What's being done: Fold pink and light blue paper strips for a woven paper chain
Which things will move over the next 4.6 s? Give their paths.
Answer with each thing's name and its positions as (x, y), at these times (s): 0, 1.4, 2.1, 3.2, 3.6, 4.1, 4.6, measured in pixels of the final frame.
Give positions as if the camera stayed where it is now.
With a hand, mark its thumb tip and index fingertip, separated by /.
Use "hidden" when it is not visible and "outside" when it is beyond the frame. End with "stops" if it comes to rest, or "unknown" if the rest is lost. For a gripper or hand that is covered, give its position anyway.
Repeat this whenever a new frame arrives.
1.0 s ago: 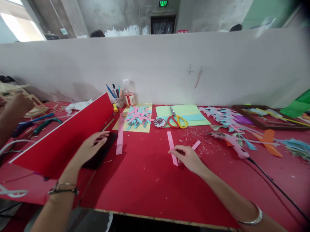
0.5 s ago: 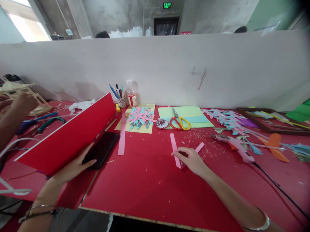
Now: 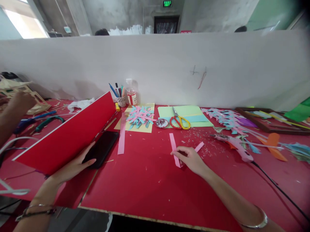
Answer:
pink paper strip: (179, 166) (166, 163) (173, 149) (162, 167) (171, 168) (163, 166) (162, 167)
left hand: (94, 153)/(94, 142) (174, 146)/(169, 155) (177, 151)/(163, 163) (172, 167)/(174, 166) (172, 169)/(175, 169) (177, 174)/(177, 171) (172, 172)/(173, 171)
right hand: (173, 153)/(173, 157) (170, 158)/(167, 163) (198, 144)/(197, 151) (194, 161)/(193, 165) (187, 171)/(183, 170) (188, 175)/(187, 177) (191, 175)/(189, 178)

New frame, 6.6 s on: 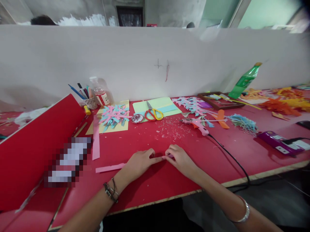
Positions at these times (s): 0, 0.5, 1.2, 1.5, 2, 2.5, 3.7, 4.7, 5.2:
left hand: (154, 161)/(164, 157) (156, 162)/(163, 160) (151, 161)/(159, 160) (150, 160)/(157, 159) (151, 162)/(153, 158) (145, 163)/(141, 164) (134, 163)/(130, 165) (105, 170)/(114, 166) (118, 168)/(125, 160)
right hand: (165, 156)/(168, 159) (168, 156)/(170, 158) (170, 155)/(174, 158) (174, 153)/(176, 156) (167, 157)/(163, 153) (156, 161)/(157, 162) (160, 156)/(163, 156) (179, 149)/(178, 148) (175, 152)/(169, 149)

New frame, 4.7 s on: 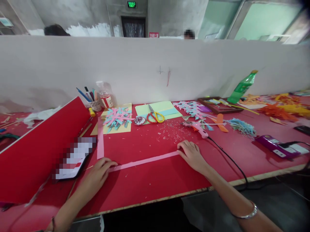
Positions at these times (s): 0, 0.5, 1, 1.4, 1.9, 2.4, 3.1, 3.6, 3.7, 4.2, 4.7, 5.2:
pink paper strip: (143, 162) (146, 160) (150, 163) (152, 163) (150, 168) (142, 162) (148, 165) (145, 159) (145, 155) (142, 164) (139, 164) (141, 167)
left hand: (109, 169)/(117, 165) (121, 167)/(128, 160) (150, 166)/(148, 161) (153, 164)/(150, 168) (148, 170)/(149, 176) (138, 163)/(135, 172) (147, 167)/(144, 174) (144, 159)/(148, 168) (145, 157)/(151, 167) (153, 143)/(152, 153) (154, 148)/(153, 154) (153, 148)/(150, 155)
right hand: (179, 150)/(179, 150) (176, 153)/(170, 150) (168, 160)/(166, 160) (158, 163)/(159, 164) (169, 161)/(174, 167) (163, 157)/(158, 148) (154, 165)/(157, 169) (158, 150)/(154, 151) (159, 146)/(151, 146) (157, 132)/(153, 122) (158, 134)/(155, 137) (157, 137)/(156, 140)

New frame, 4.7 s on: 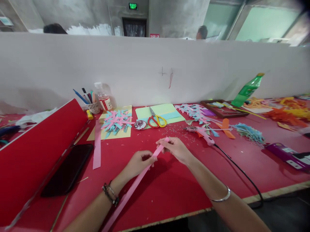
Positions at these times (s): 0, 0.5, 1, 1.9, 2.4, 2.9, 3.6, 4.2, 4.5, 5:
pink paper strip: (140, 177) (143, 180) (142, 183) (141, 181) (141, 179) (143, 177) (146, 167) (149, 161) (152, 162) (148, 157)
left hand: (157, 158)/(155, 164) (155, 158)/(152, 166) (155, 156)/(152, 164) (157, 157)/(155, 166) (156, 157)/(155, 166) (157, 158)/(156, 166) (156, 158)/(155, 165) (153, 156)/(153, 163) (152, 161)/(147, 167) (146, 156)/(146, 157)
right hand: (161, 142)/(157, 144) (160, 145)/(158, 148) (156, 148)/(155, 154) (155, 148)/(163, 162) (161, 140)/(167, 154) (153, 152)/(157, 163) (165, 137)/(170, 147) (168, 138)/(169, 129) (168, 154)/(164, 141) (158, 154)/(153, 145)

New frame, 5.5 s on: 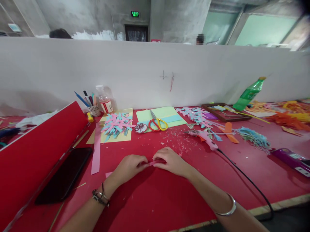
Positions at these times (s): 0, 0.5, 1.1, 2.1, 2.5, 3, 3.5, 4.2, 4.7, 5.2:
pink paper strip: (149, 164) (150, 166) (151, 169) (151, 169) (150, 166) (151, 165) (153, 158) (154, 157) (157, 160) (157, 160)
left hand: (148, 165)/(147, 166) (150, 169)/(146, 171) (151, 171)/(148, 173) (153, 170)/(150, 175) (148, 168)/(146, 172) (144, 166)/(142, 172) (134, 153)/(131, 158) (143, 152)/(144, 156) (150, 157)/(150, 162) (149, 155)/(149, 164)
right hand: (154, 165)/(156, 163) (158, 165)/(160, 167) (153, 171)/(155, 172) (153, 169)/(156, 174) (158, 165)/(161, 169) (159, 165)/(162, 169) (161, 160)/(163, 166) (158, 157)/(159, 164) (152, 160)/(153, 165) (153, 160)/(154, 167)

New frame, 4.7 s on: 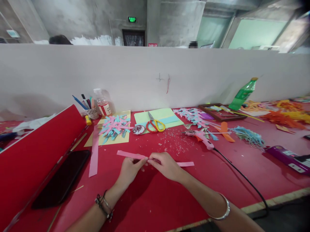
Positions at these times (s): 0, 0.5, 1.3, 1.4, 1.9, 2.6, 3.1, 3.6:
pink paper strip: (154, 160) (154, 161) (153, 158) (153, 159) (153, 162) (154, 162) (149, 172) (140, 166)
left hand: (147, 158)/(147, 163) (146, 156)/(146, 165) (123, 143)/(128, 151) (131, 147)/(136, 149) (145, 158)/(146, 160) (123, 143)/(126, 153) (139, 152)/(138, 161) (127, 145)/(126, 152)
right hand: (149, 161)/(151, 165) (150, 160)/(152, 167) (152, 158)/(153, 165) (151, 159)/(152, 166) (149, 161)/(151, 169) (150, 160)/(151, 168) (146, 171)/(147, 178) (149, 183)/(146, 190)

